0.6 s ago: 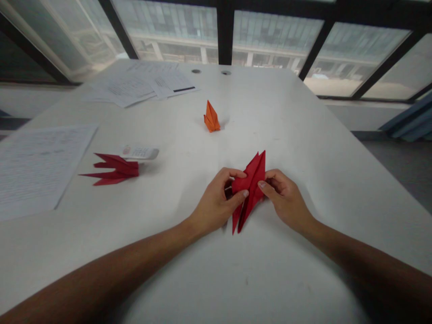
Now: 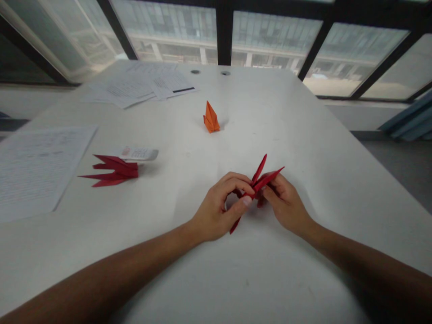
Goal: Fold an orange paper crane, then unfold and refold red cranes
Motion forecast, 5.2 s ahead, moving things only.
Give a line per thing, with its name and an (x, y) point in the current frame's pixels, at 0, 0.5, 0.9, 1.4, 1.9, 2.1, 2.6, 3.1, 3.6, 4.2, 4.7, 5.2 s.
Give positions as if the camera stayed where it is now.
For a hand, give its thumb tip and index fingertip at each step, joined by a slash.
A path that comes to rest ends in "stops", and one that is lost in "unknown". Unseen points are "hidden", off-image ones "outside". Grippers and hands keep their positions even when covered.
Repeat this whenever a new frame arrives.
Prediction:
red origami paper: (257, 187) (263, 195) (254, 185) (256, 187) (250, 186) (247, 183) (244, 194) (248, 190) (252, 183) (259, 175) (257, 171) (249, 173)
left hand: (251, 200)/(254, 197) (266, 227)/(261, 209) (254, 203)/(248, 194) (247, 202)/(256, 187) (242, 181)/(237, 184) (239, 177)/(234, 182) (239, 184)/(235, 187) (239, 179)/(236, 179) (234, 176)/(228, 173) (237, 190)/(240, 167) (231, 169)/(233, 169) (224, 167)/(228, 158)
right hand: (260, 185)/(257, 186) (255, 193)/(265, 180) (266, 176)/(263, 179) (261, 188)/(260, 178) (255, 193)/(258, 175) (251, 196)/(271, 165) (261, 194)/(252, 194) (259, 188)/(262, 185) (268, 178)/(277, 172) (271, 171)/(272, 165) (262, 178)/(267, 171) (261, 179)/(268, 165)

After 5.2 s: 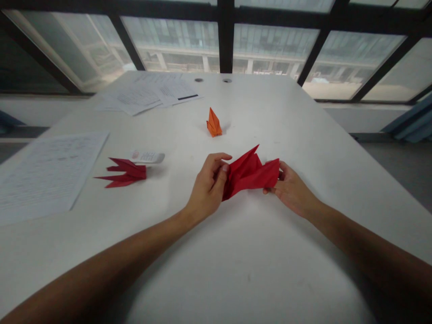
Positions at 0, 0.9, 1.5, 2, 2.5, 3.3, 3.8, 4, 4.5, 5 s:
red origami paper: (250, 174) (253, 181) (250, 165) (246, 164) (244, 171) (257, 179) (254, 178) (251, 174) (254, 160) (244, 168)
left hand: (226, 168)/(230, 160) (240, 177)/(232, 181) (224, 164)/(225, 163) (222, 166)/(217, 172) (229, 169)/(224, 174) (232, 166)/(228, 173) (227, 167)/(225, 172) (224, 166)/(222, 171) (224, 159)/(218, 165) (217, 170)/(224, 155)
right hand: (261, 180)/(268, 167) (263, 194)/(256, 193) (266, 180)/(263, 176) (270, 177)/(268, 173) (277, 160)/(266, 159) (280, 210)/(275, 222) (273, 205)/(264, 218) (270, 206)/(269, 217) (288, 181)/(288, 193) (268, 207)/(251, 192)

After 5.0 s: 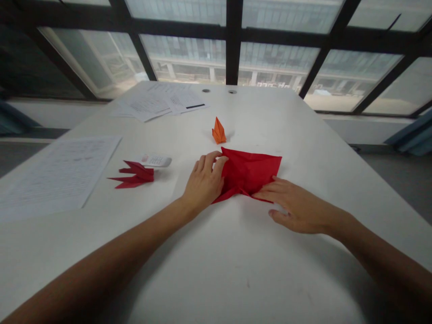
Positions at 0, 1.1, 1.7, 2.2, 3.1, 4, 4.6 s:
red origami paper: (246, 175) (241, 179) (239, 198) (243, 200) (244, 195) (242, 191) (245, 188)
left hand: (220, 176)/(227, 161) (233, 182)/(222, 174) (242, 214)/(250, 184) (218, 186)/(232, 191) (219, 191)/(239, 186) (226, 174)/(236, 176) (226, 176)/(236, 178)
right hand: (269, 213)/(252, 198) (262, 215)/(253, 215) (256, 207)/(250, 180) (269, 192)/(252, 189) (272, 195)/(256, 192) (276, 195)/(257, 183) (272, 195)/(261, 189)

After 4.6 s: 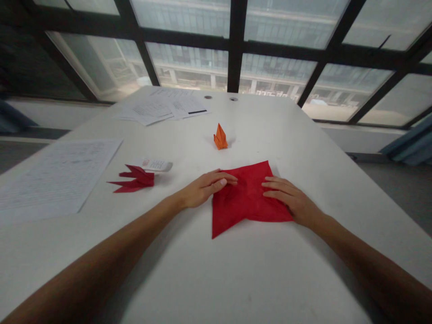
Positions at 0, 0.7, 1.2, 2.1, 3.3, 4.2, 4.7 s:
red origami paper: (246, 195) (252, 180) (245, 179) (243, 186) (245, 197) (250, 193) (246, 207)
left hand: (227, 182)/(237, 185) (236, 188)/(232, 188) (222, 181)/(234, 165) (236, 195)/(247, 186) (252, 216)/(247, 210) (243, 190)/(236, 189) (235, 199)/(244, 197)
right hand: (274, 202)/(263, 196) (274, 186)/(274, 175) (274, 193)/(259, 185) (273, 200)/(257, 190) (261, 203)/(256, 190) (268, 195)/(267, 180) (266, 196)/(260, 193)

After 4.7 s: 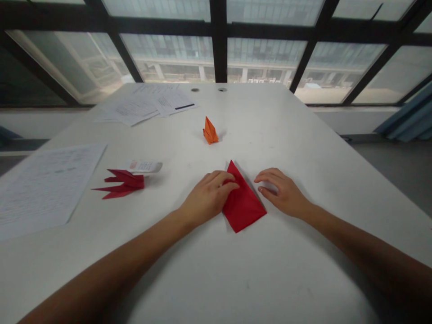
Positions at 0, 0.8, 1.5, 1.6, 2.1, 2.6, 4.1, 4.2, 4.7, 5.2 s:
red origami paper: (241, 200) (235, 180) (238, 185) (246, 190) (247, 184) (249, 181) (248, 190) (247, 189) (245, 183) (247, 184)
left hand: (230, 193)/(239, 190) (238, 200)/(237, 194) (237, 196)/(244, 189) (238, 200)/(247, 196) (238, 199)/(242, 196) (242, 191)/(239, 194) (228, 186)/(236, 177) (226, 184)/(236, 178) (229, 174)/(227, 179) (235, 185)/(227, 168)
right hand: (261, 187)/(255, 184) (258, 189)/(254, 189) (258, 189)/(253, 184) (258, 189)/(254, 181) (255, 193)/(258, 197) (257, 208)/(254, 202) (265, 184)/(258, 179) (265, 183)/(258, 180) (266, 185)/(259, 178) (267, 175)/(265, 180)

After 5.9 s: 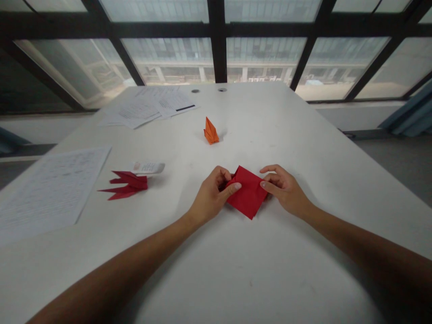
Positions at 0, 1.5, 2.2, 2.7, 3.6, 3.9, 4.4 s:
red origami paper: (246, 192) (255, 217) (254, 224) (254, 221) (253, 210) (248, 196) (242, 190)
left hand: (242, 183)/(230, 182) (249, 197)/(243, 203) (251, 200)/(248, 204) (249, 194)/(243, 201) (249, 192)/(244, 185) (240, 182)/(241, 182) (235, 190)/(235, 180)
right hand: (260, 183)/(260, 175) (256, 183)/(260, 194) (251, 195)/(252, 201) (252, 191)/(252, 196) (255, 184)/(254, 186) (261, 177)/(258, 175) (255, 187)/(260, 189)

